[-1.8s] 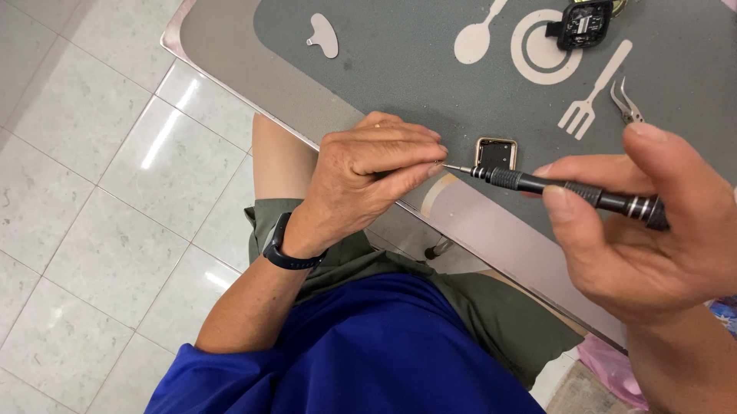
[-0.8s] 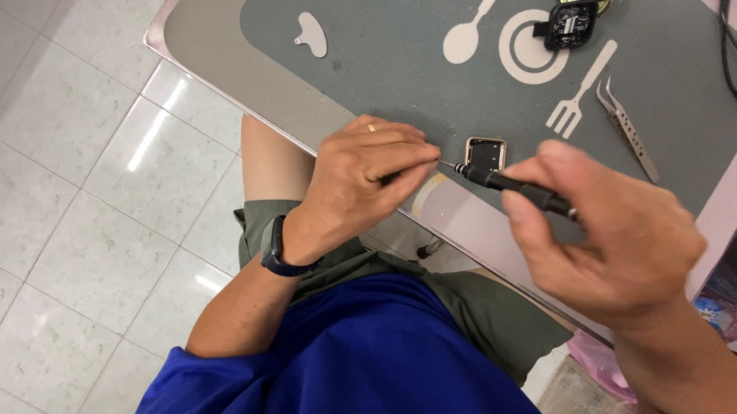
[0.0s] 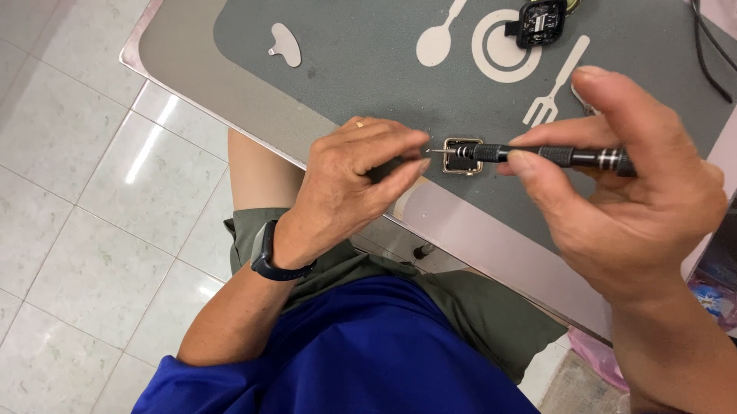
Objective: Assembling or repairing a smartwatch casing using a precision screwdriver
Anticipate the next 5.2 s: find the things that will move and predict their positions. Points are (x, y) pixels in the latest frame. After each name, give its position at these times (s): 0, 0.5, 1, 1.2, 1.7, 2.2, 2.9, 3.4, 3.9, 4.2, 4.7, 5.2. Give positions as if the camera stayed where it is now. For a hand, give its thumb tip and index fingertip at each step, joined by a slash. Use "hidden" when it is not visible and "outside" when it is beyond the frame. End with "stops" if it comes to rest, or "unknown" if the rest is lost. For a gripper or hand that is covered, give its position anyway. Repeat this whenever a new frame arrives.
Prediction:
black precision screwdriver: (532, 154) (554, 157) (532, 151) (531, 151) (526, 152) (507, 145) (492, 145) (505, 146) (550, 104) (546, 104) (557, 95) (560, 103)
left hand: (428, 161)/(427, 141) (451, 183)/(452, 127) (454, 173)/(453, 130) (455, 172)/(454, 131) (455, 173)/(454, 132) (454, 172)/(453, 131) (456, 170)/(446, 140) (454, 171)/(450, 136) (454, 157)/(454, 142) (454, 151)/(449, 144) (442, 136)/(438, 137) (421, 77)/(414, 117)
right hand: (514, 141)/(590, 76) (540, 141)/(556, 87) (521, 136)/(538, 86) (520, 137)/(535, 86) (523, 136)/(529, 92) (501, 132)/(490, 99) (502, 142)/(457, 103) (507, 138)/(477, 93) (532, 107)/(530, 37) (522, 109)/(531, 13) (532, 98)/outside (550, 91)/(640, 22)

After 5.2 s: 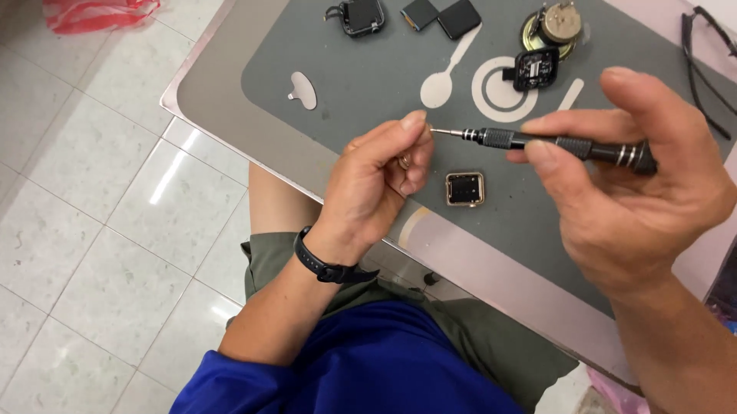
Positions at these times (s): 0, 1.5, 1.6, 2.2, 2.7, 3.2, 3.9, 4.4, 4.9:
black precision screwdriver: (544, 144) (556, 101) (556, 101) (553, 118) (537, 137) (562, 130) (539, 142) (560, 148) (558, 150)
left hand: (419, 118)/(414, 153) (414, 135)/(415, 153) (414, 136)/(416, 153) (447, 144)/(438, 131) (440, 143)/(440, 152) (423, 135)/(427, 149) (432, 147)/(439, 148) (440, 154)/(441, 149) (444, 152)/(444, 152)
right hand: (535, 133)/(606, 77) (560, 94)/(566, 36) (557, 95)/(564, 38) (544, 101)/(590, 45) (527, 122)/(570, 70) (556, 115)/(618, 58) (533, 127)/(586, 73) (549, 129)/(616, 68) (546, 131)/(607, 69)

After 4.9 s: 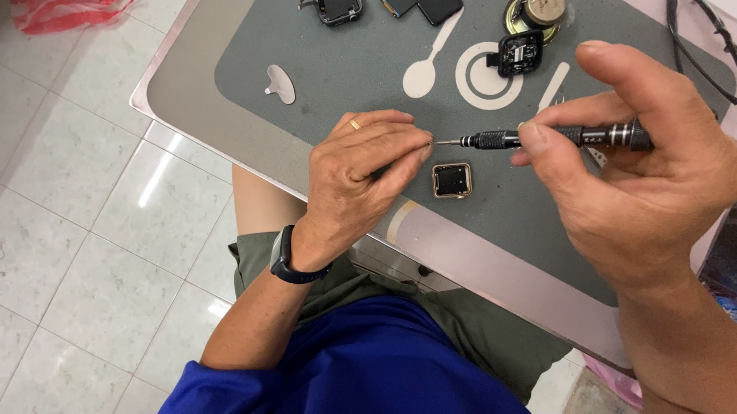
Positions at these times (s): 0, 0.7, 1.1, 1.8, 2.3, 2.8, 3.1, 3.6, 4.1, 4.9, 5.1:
black precision screwdriver: (544, 138) (546, 141) (539, 151) (540, 145) (510, 161) (489, 162) (487, 162) (482, 162) (470, 163) (509, 157) (507, 158)
left hand: (428, 144)/(427, 145) (432, 147)/(430, 145) (435, 151)/(434, 147) (437, 168)/(426, 132) (445, 194)/(439, 159) (441, 198)/(444, 158) (444, 197)/(445, 157) (447, 196)/(445, 159) (444, 196)/(446, 161) (438, 173)/(433, 158) (437, 170)/(432, 156)
right hand: (531, 119)/(591, 52) (534, 118)/(588, 57) (524, 127)/(570, 76) (518, 132)/(563, 63) (505, 140)/(491, 115) (502, 148)/(473, 119) (497, 145)/(469, 119) (493, 146)/(464, 124) (479, 151)/(446, 124) (492, 140)/(504, 93) (487, 148)/(502, 93)

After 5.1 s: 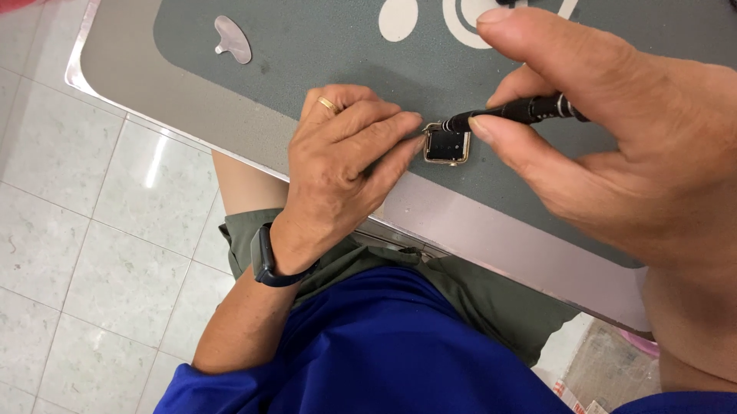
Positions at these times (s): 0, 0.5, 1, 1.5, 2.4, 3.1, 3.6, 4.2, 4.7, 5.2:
black precision screwdriver: (507, 114) (510, 110) (527, 112) (514, 112) (507, 110) (524, 101) (515, 110) (488, 125) (483, 126) (481, 128)
left hand: (424, 133)/(417, 118) (408, 126)/(407, 119) (363, 90)/(368, 131) (367, 88)/(374, 129) (372, 89)/(383, 121) (361, 87)/(385, 98) (445, 172)/(422, 109) (446, 163)/(434, 119) stops
right hand: (481, 103)/(497, 27) (482, 101)/(523, 15) (504, 100)/(600, 27) (496, 93)/(583, 32) (490, 85)/(574, 33) (501, 79)/(599, 15) (507, 94)/(496, 38) (490, 101)/(465, 73) (490, 100)/(461, 71) (490, 100)/(460, 77)

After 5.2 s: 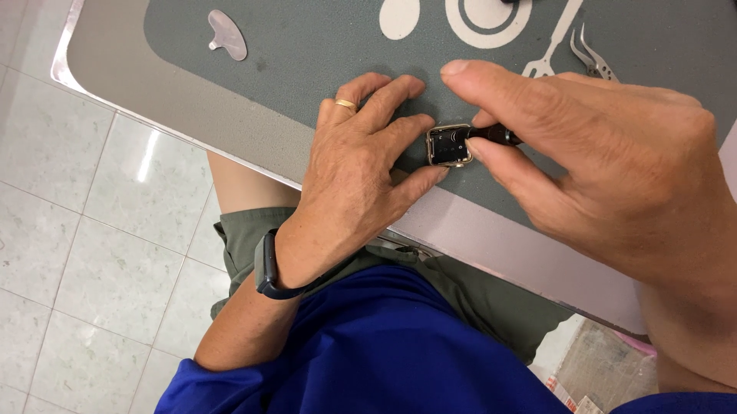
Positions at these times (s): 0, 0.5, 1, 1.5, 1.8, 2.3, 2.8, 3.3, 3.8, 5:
black precision screwdriver: (481, 135) (475, 132) (511, 117) (551, 83) (550, 83) (528, 118) (513, 124) (507, 126) (516, 121) (488, 126)
left hand: (444, 169)/(431, 126) (446, 169)/(430, 126) (449, 168)/(433, 121) (434, 135)/(428, 123) (420, 126)/(419, 128) (419, 124)/(417, 128) (419, 125)/(415, 129) (418, 122)/(414, 130) (448, 164)/(431, 113) (453, 158)/(433, 125)
right hand: (491, 106)/(461, 82) (474, 103)/(455, 85) (486, 96)/(490, 41) (516, 74)/outside (518, 70)/outside (484, 108)/(546, 18) (479, 108)/(526, 34) (481, 112)/(507, 44) (512, 93)/(495, 53) (492, 94)/(466, 67)

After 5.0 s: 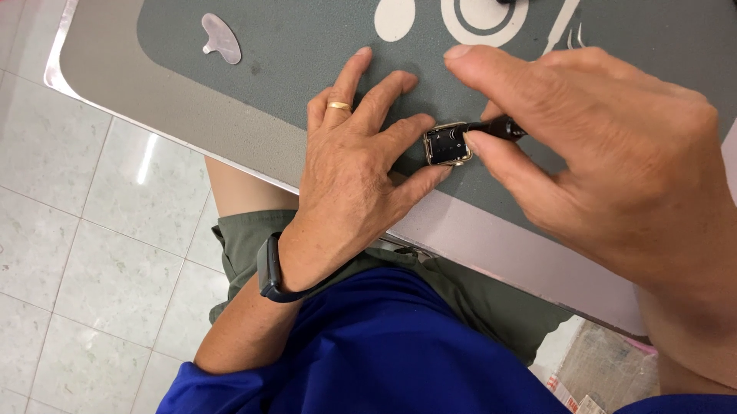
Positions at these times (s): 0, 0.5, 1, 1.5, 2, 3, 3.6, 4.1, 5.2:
black precision screwdriver: (484, 129) (471, 127) (517, 110) (540, 92) (541, 100) (499, 130) (491, 135) (491, 137) (519, 132)
left hand: (449, 161)/(430, 127) (449, 163)/(429, 125) (450, 161)/(428, 124) (428, 143)/(422, 138) (418, 133)/(411, 140) (414, 127)/(410, 141) (409, 125)/(408, 143) (407, 123)/(406, 143) (422, 132)/(420, 132)
right hand: (487, 97)/(461, 70) (444, 99)/(445, 71) (500, 83)/(493, 28) (515, 84)/outside (518, 90)/outside (480, 117)/(495, 51) (474, 112)/(490, 53) (467, 113)/(495, 54) (488, 112)/(537, 29)

